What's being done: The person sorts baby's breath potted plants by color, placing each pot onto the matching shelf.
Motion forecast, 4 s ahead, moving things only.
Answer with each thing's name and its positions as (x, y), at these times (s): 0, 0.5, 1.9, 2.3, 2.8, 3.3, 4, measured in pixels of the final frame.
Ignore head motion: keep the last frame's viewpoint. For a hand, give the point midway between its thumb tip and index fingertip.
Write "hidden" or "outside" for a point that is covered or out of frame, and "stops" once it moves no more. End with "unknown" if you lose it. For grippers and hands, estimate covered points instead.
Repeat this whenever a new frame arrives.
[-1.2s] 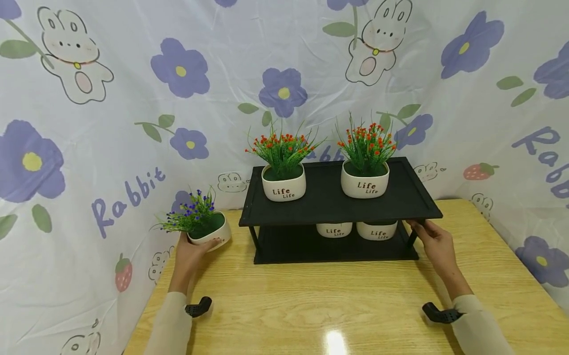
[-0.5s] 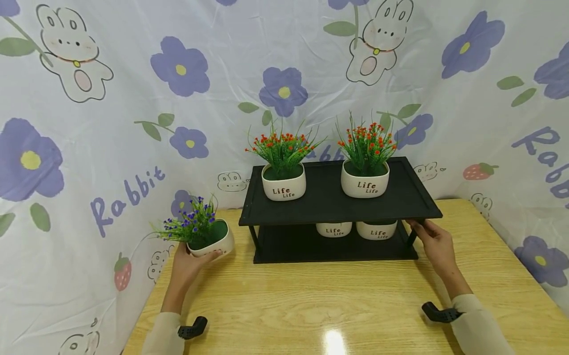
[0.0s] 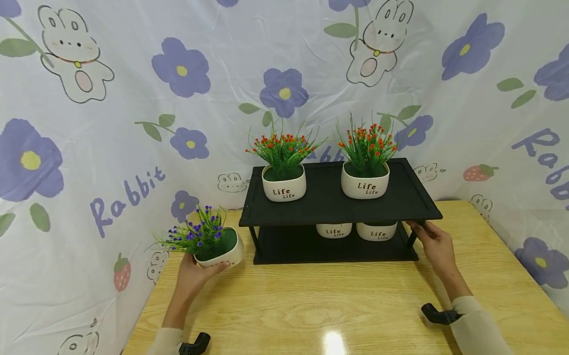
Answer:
white pot with purple baby's breath: (214, 246) (229, 251) (295, 256) (294, 250) (296, 244) (295, 237) (294, 232)
left hand: (209, 246) (224, 249) (288, 255) (285, 245) (287, 237) (283, 230) (283, 224)

